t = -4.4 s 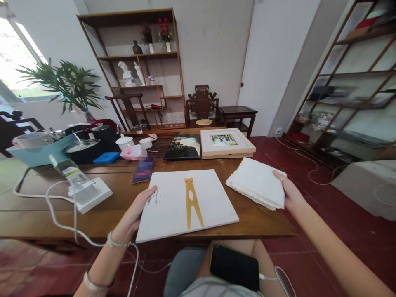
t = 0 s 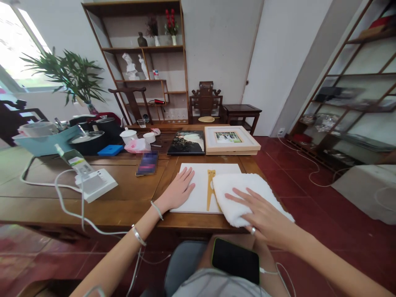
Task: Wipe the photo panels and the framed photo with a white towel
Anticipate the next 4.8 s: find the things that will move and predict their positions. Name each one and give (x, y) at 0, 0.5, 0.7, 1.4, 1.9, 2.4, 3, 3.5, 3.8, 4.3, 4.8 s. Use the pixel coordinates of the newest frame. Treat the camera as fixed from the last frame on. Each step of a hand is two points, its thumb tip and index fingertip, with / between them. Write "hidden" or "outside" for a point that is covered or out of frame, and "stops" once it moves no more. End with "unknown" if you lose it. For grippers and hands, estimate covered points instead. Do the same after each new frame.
white folded towel: (247, 196) (240, 175) (251, 201) (241, 175) (246, 182) (222, 164) (235, 164) (233, 164) (214, 164) (214, 165) (214, 195)
left hand: (195, 185)/(196, 173) (193, 183)/(194, 172) (193, 183)/(193, 172) (192, 184)/(193, 172) (192, 184)/(193, 172) (192, 184)/(193, 172) (194, 185)/(194, 173) (194, 184)/(193, 174) (194, 184)/(195, 174) (193, 183)/(194, 173) (186, 173)/(188, 166)
right hand: (247, 222)/(235, 221) (237, 193)/(226, 191) (253, 229)/(241, 229) (238, 192)/(228, 190) (244, 201)/(232, 200) (211, 172)/(208, 172) (229, 173)/(224, 173) (227, 172)/(220, 173) (205, 171)/(201, 172) (207, 173)/(203, 173) (201, 223)/(196, 219)

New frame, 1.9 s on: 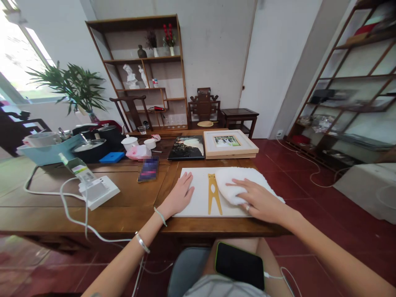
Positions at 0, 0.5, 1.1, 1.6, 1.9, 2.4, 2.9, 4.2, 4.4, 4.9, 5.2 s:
white folded towel: (246, 185) (222, 168) (234, 167) (232, 168) (214, 168) (214, 169) (215, 199) (262, 161) (238, 170) (256, 205) (245, 182)
left hand: (194, 188)/(194, 177) (193, 188)/(194, 176) (195, 189)/(195, 178) (195, 188)/(194, 178) (195, 188)/(196, 178) (194, 187)/(195, 177) (186, 178)/(189, 171) (195, 188)/(197, 179) stops
right hand: (244, 204)/(233, 203) (212, 176)/(209, 176) (229, 176)/(224, 176) (227, 176)/(221, 176) (206, 175)/(202, 176) (207, 177)/(204, 177) (203, 227)/(198, 223) (270, 169)/(271, 175) (254, 186)/(245, 185) (265, 234)/(249, 234) (250, 201)/(237, 201)

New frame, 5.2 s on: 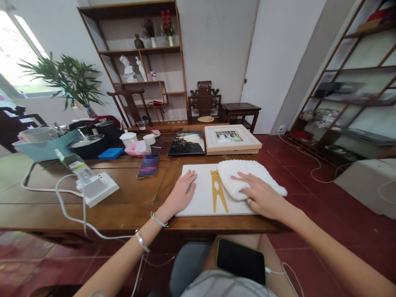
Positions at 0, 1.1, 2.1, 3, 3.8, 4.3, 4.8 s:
white folded towel: (248, 178) (241, 167) (237, 174) (233, 175) (221, 169) (230, 197) (215, 179)
right hand: (253, 198)/(239, 197) (241, 182)/(227, 179) (232, 192)/(219, 187) (227, 194)/(215, 188) (214, 184)/(206, 181) (225, 226)/(214, 222) (210, 199)/(202, 198)

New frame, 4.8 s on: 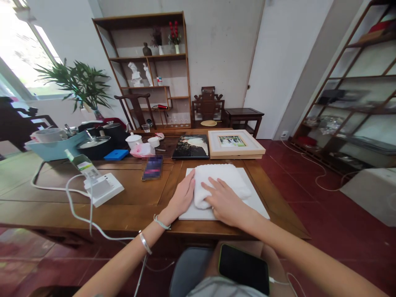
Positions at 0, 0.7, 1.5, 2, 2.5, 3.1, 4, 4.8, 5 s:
white folded towel: (218, 183) (222, 181) (226, 178) (201, 167) (243, 166) (264, 202) (263, 206) (256, 193) (265, 209)
left hand: (194, 180)/(197, 171) (200, 188)/(205, 183) (200, 188)/(207, 182) (199, 188)/(204, 186) (200, 188)/(205, 183) stops

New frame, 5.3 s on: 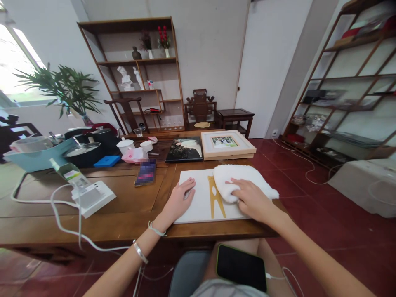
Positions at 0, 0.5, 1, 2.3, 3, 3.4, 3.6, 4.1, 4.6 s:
white folded towel: (243, 181) (244, 185) (244, 186) (227, 173) (229, 184) (221, 180) (227, 206) (219, 169) (227, 203)
right hand: (244, 200)/(230, 198) (242, 206)/(230, 203) (247, 207)/(232, 206) (223, 187)/(212, 184) (224, 203)/(212, 200) (211, 197)/(207, 196) (219, 234)/(213, 233) (213, 182)/(205, 181) (218, 228)/(211, 227)

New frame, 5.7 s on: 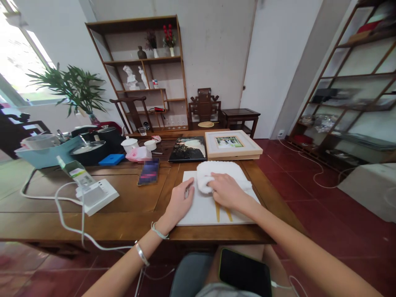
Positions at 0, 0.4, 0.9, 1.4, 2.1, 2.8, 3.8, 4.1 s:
white folded towel: (222, 177) (204, 170) (249, 175) (257, 195) (264, 201) (255, 185) (252, 185) (265, 205)
left hand: (194, 188)/(197, 181) (194, 189)/(199, 190) (195, 190)/(200, 186) (195, 191)/(200, 186) (195, 191)/(200, 186) (194, 200)/(197, 190) (198, 202)/(197, 189) (198, 202)/(198, 189)
right hand: (217, 191)/(210, 192) (197, 181)/(193, 183) (250, 192)/(237, 192) (264, 222)/(247, 223) (272, 230)/(255, 232) (260, 209)/(246, 210) (256, 207)/(241, 207) (278, 239)/(257, 239)

